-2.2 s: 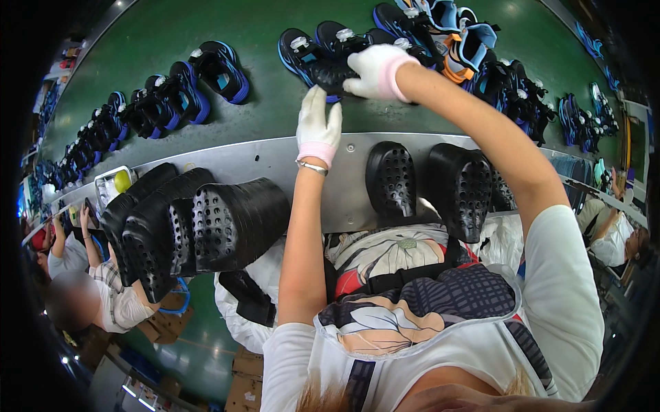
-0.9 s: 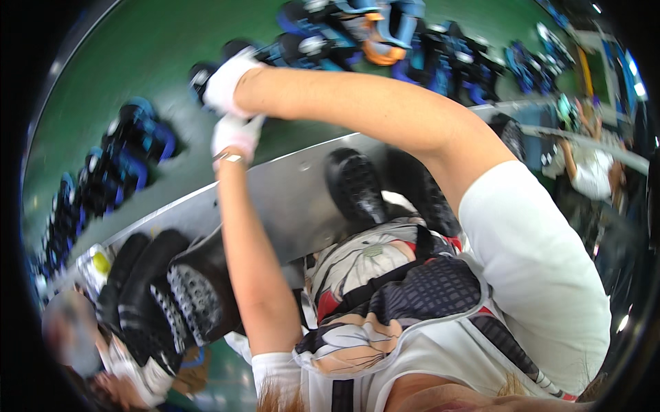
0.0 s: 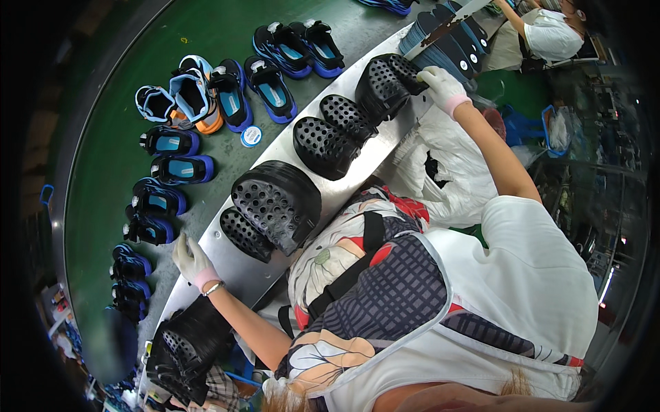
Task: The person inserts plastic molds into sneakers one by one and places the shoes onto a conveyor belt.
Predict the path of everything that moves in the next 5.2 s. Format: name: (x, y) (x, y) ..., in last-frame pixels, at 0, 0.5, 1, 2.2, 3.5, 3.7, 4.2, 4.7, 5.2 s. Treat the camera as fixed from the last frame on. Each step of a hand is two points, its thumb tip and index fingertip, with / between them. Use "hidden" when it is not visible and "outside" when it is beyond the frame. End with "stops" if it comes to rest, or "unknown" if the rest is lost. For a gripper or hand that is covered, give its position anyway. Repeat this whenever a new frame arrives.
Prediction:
black and blue sneaker: (150, 229) (150, 229) (150, 229) (150, 229) (147, 232) (147, 234) (139, 253) stops
black and blue sneaker: (160, 198) (160, 198) (160, 198) (151, 203) (144, 226) stops
black and blue sneaker: (181, 169) (181, 169) (181, 169) (181, 169) (181, 169) (181, 169) (181, 169) (159, 195) (164, 211)
black perforated plastic mold: (405, 72) (410, 53) (168, 255) (150, 210) hidden hidden hidden hidden hidden
left hand: (189, 240)/(183, 235) (185, 234)/(179, 227) (161, 257)/(168, 220) (175, 213)/(164, 211) (147, 232)/(148, 244) (145, 237)/(148, 248) (188, 181)/(157, 183) (183, 183)/(169, 184) (189, 218)/(173, 214)
right hand: (432, 86)/(420, 78) (440, 74)/(431, 61) (196, 254)/(174, 245) (149, 211)/(155, 192) (165, 202)/(169, 191) (190, 153)/(192, 143) (295, 76)/(300, 63) (415, 98)/(414, 82) (418, 103)/(414, 79)

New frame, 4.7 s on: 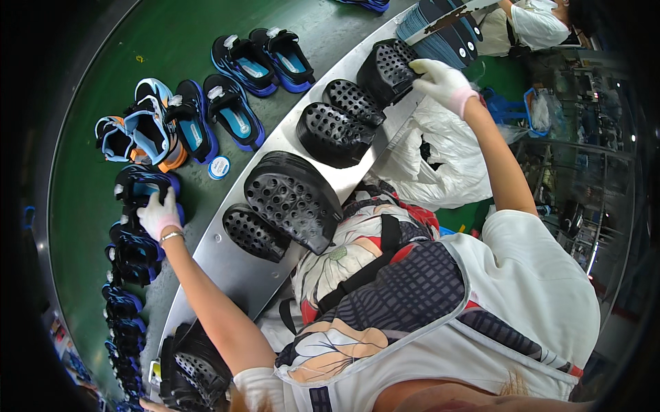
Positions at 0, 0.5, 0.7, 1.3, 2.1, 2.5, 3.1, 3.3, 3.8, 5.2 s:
black and blue sneaker: (144, 206) (153, 223) (145, 224) (145, 224) (148, 224) (150, 223) (141, 223) (133, 230) (130, 256) (130, 256)
light blue and orange sneaker: (124, 141) (124, 141) (124, 141) (124, 141) (124, 141) (124, 141) (124, 141) (124, 141) (111, 170) (156, 150)
light blue and orange sneaker: (156, 126) (156, 126) (156, 126) (156, 126) (156, 126) (156, 126) (156, 126) (141, 163) (153, 156) (183, 110)
black perforated plastic mold: (396, 64) (401, 65) (356, 75) (188, 268) (146, 224) hidden hidden hidden hidden hidden
left hand: (171, 188)/(155, 192) (184, 226)/(164, 225) (171, 228)/(161, 214) (147, 272)/(161, 257) (181, 232)/(172, 233) (185, 221)/(182, 223) (160, 231)/(153, 233) (152, 237)/(138, 236) (131, 171)/(133, 173) (182, 229)/(164, 225)
right hand: (417, 82)/(413, 65) (418, 86)/(413, 63) (390, 103)/(375, 64) (202, 279)/(203, 242) (159, 230)/(158, 222) (153, 233)/(154, 230) (129, 217)/(127, 206) (138, 182)/(138, 165) (171, 182)/(176, 163) (427, 75)/(418, 65)

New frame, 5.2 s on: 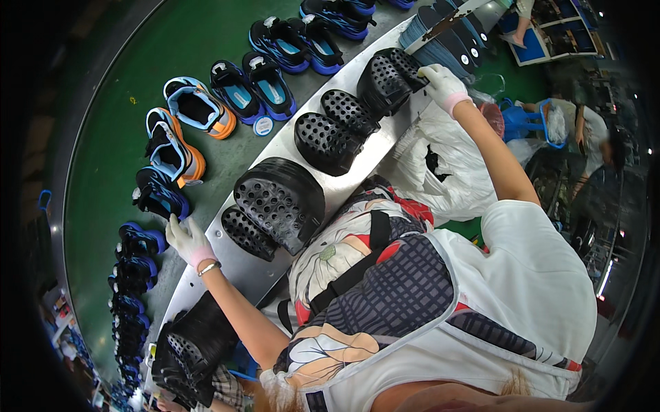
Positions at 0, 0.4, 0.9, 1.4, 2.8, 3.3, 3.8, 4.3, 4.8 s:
black and blue sneaker: (162, 194) (162, 194) (162, 194) (162, 194) (145, 208) (143, 231) stops
light blue and orange sneaker: (172, 147) (172, 147) (172, 147) (172, 147) (172, 147) (164, 170) (174, 171) (166, 196) (166, 196)
black perforated plastic mold: (407, 68) (407, 45) (177, 209) (164, 231) hidden hidden hidden hidden hidden
left hand: (189, 218)/(173, 213) (185, 207)/(174, 198) (171, 217)/(179, 187) (163, 232)/(171, 215) (179, 207)/(178, 206) (144, 177)/(134, 166) (145, 157)/(152, 163) (175, 205)/(166, 203) (279, 251)/(260, 238)
right hand: (430, 85)/(421, 75) (426, 69)/(417, 53) (215, 218)/(204, 192) (180, 242)/(189, 219) (157, 209)/(152, 205) (196, 170)/(201, 161) (198, 202)/(201, 187) (198, 192)/(196, 179) (259, 166)/(258, 152)

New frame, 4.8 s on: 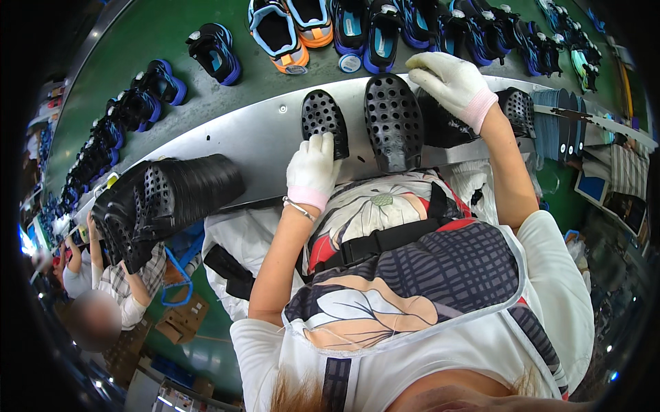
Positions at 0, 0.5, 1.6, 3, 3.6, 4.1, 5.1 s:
light blue and orange sneaker: (276, 36) (276, 36) (276, 36) (267, 27) (258, 33) (210, 52) (210, 52)
black perforated plastic mold: (324, 123) (322, 125) (239, 94) hidden hidden hidden hidden
black perforated plastic mold: hidden hidden (338, 126) (338, 126) (338, 126) (338, 126) (255, 89)
left hand: (336, 162)/(329, 136) (334, 161)/(328, 129) (222, 80)/(237, 59) (297, 59)/(294, 62) (283, 58)/(274, 57) (286, 106)/(279, 83) (247, 102)/(261, 84)
right hand: (418, 73)/(417, 65) (432, 86)/(428, 76) (270, 107)/(286, 78) (262, 31)/(268, 31) (368, 31)/(372, 30) (395, 173)/(404, 141) (294, 116)/(307, 82)

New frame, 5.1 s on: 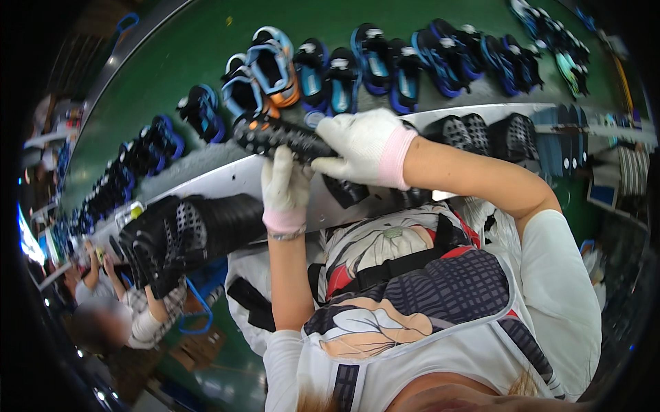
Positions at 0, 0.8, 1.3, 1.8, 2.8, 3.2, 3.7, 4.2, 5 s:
light blue and orange sneaker: (273, 66) (260, 61) (258, 65) (254, 69) (241, 81) stops
black and blue sneaker: (342, 80) (342, 80) (342, 80) (342, 80) (371, 58) (349, 59) stops
black perforated plastic mold: (284, 139) (263, 67) hidden hidden hidden hidden hidden hidden hidden
black perforated plastic mold: hidden hidden hidden hidden hidden hidden (526, 137) (530, 138) (316, 119)
left hand: (277, 151)/(289, 134) (288, 84)/(284, 82) (290, 96)/(289, 99) (289, 98)/(291, 98) (319, 68)/(315, 79) (347, 93)/(336, 90) (314, 115)/(306, 100) (320, 122)/(312, 109) (274, 91)/(297, 93)
right hand: (320, 165)/(329, 133) (277, 63)/(295, 58) (273, 74)/(272, 71) (258, 69)/(260, 65) (394, 80)/(388, 70) (473, 103)/(471, 90) (527, 156)/(532, 145) (531, 161)/(540, 141) (325, 129)/(344, 118)

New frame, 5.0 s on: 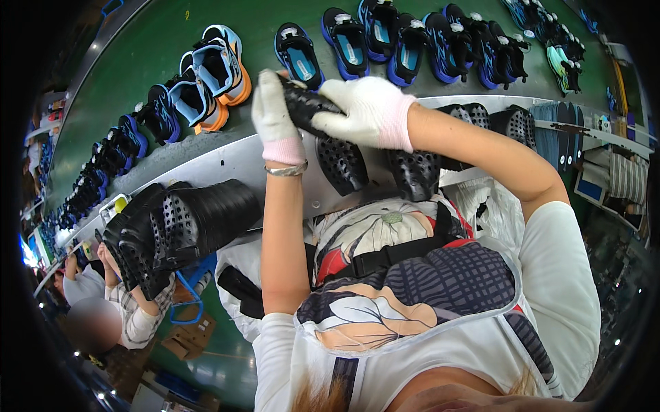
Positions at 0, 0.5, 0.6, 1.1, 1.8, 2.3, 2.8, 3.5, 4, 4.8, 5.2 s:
black and blue sneaker: (298, 57) (291, 55) (293, 53) (294, 58) (280, 63) (264, 66) stops
black and blue sneaker: (344, 43) (344, 43) (344, 43) (344, 43) (344, 43) (344, 43) (344, 43) (344, 43) (307, 44) (305, 47) (277, 45)
black perforated plastic mold: (306, 107) (295, 55) (295, 54) hidden hidden hidden hidden hidden hidden hidden hidden
black perforated plastic mold: hidden hidden hidden hidden hidden (517, 124) (518, 104) (303, 93) (325, 62) hidden hidden
left hand: (260, 77)/(284, 78) (315, 90)/(312, 80) (322, 82)/(316, 78) (326, 81)/(319, 83) (288, 90)/(276, 70) (291, 116)/(285, 104) (336, 95)/(331, 82) (301, 90)/(310, 77) (331, 88)/(323, 75) (328, 82)/(321, 83) (318, 66)/(312, 47)
right hand: (317, 120)/(336, 106) (316, 63)/(323, 58) (316, 62)/(315, 57) (299, 62)/(306, 60) (498, 90)/(495, 83) (526, 148)/(523, 136) (527, 129)/(530, 114) (331, 119)/(348, 103) (336, 67)/(359, 71) (313, 60)/(311, 56) (348, 76)/(363, 71)

